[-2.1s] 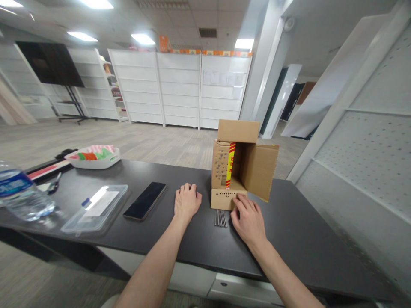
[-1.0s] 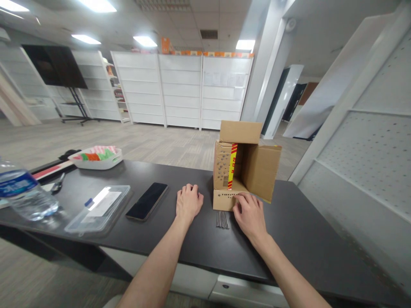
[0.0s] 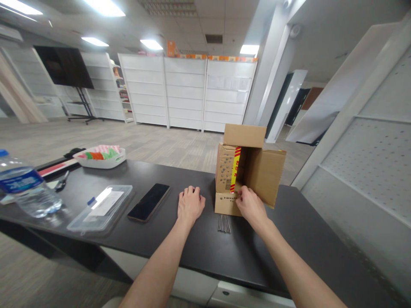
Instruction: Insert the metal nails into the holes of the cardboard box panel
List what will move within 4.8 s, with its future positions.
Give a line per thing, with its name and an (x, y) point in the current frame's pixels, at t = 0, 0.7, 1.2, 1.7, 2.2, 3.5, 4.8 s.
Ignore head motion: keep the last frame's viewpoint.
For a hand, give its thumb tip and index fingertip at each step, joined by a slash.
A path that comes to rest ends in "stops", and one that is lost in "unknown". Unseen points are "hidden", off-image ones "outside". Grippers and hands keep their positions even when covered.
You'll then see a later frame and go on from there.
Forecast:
metal nail: (238, 196) (239, 197) (240, 200) (243, 196) (235, 219) (229, 227) hidden
right hand: (243, 198)/(239, 195) (242, 197)/(239, 198) (244, 203)/(240, 203) (245, 196)/(243, 197) (238, 227)/(232, 223) (232, 234)/(228, 236) (236, 224)/(232, 226)

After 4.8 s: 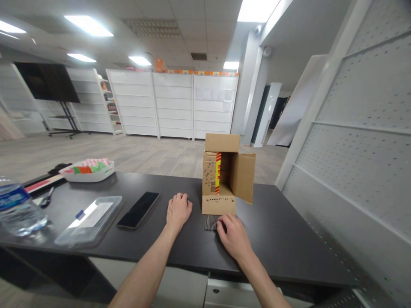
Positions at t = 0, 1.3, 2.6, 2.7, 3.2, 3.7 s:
left hand: (187, 202)/(188, 200) (188, 212)/(189, 212) (188, 213)/(190, 212) (188, 213)/(190, 212) (191, 215)/(193, 217) (197, 223)/(199, 224)
right hand: (221, 222)/(218, 225) (214, 231)/(213, 223) (223, 225)/(218, 222) (221, 226)/(216, 225) (221, 235)/(213, 230) (217, 229)/(212, 228)

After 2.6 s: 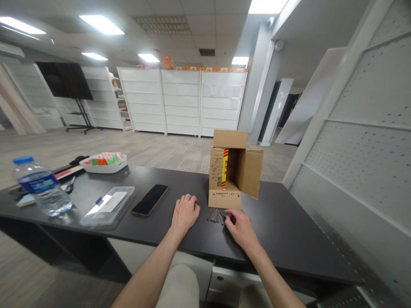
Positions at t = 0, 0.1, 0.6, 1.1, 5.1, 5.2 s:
left hand: (195, 205)/(197, 205) (195, 205)/(197, 205) (198, 207)/(200, 209) (204, 215)/(206, 216) (211, 219)/(212, 212) (208, 212)/(209, 208)
right hand: (228, 218)/(223, 215) (227, 219)/(222, 218) (226, 227)/(219, 222) (223, 221)/(218, 220) (282, 228)/(268, 230) (238, 194)/(238, 203)

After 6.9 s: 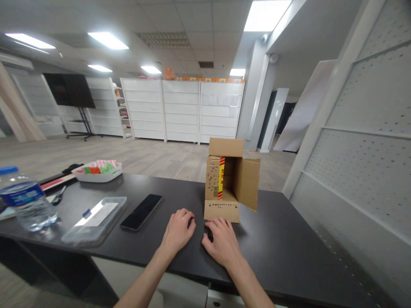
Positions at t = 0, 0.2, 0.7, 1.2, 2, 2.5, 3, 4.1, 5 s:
right hand: (207, 234)/(204, 229) (207, 233)/(204, 229) (208, 229)/(204, 228) (211, 222)/(206, 225) (223, 214)/(219, 213) (219, 214)/(216, 213) (216, 209)/(212, 209) (215, 221)/(212, 223) (206, 234)/(205, 228)

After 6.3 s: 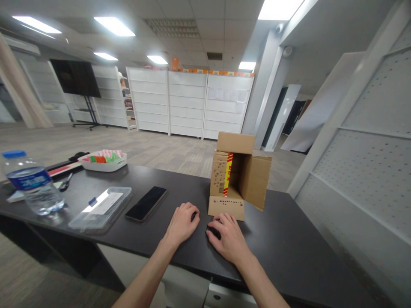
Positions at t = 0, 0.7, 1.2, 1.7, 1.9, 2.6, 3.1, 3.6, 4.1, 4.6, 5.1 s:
metal nail: hidden hidden hidden hidden hidden hidden (217, 212) (221, 201) stops
right hand: (209, 231)/(208, 229) (209, 233)/(205, 231) (208, 233)/(205, 226) (210, 232)/(206, 225) (212, 234)/(206, 223) (213, 223)/(207, 219) (220, 215)/(213, 214) (228, 202)/(222, 200) (227, 202)/(222, 200) (225, 203)/(220, 201) (224, 203)/(221, 204)

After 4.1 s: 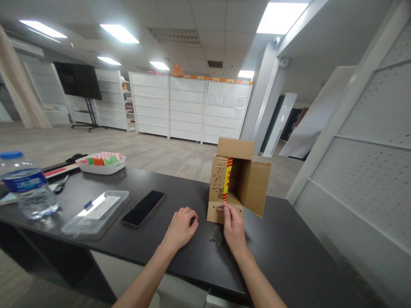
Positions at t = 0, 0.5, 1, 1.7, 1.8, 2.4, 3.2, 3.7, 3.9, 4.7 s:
right hand: (226, 208)/(221, 206) (224, 208)/(219, 206) (223, 209)/(221, 210) (220, 215)/(216, 216) (218, 219)/(214, 221) (218, 230)/(216, 226) (213, 242)/(210, 231) stops

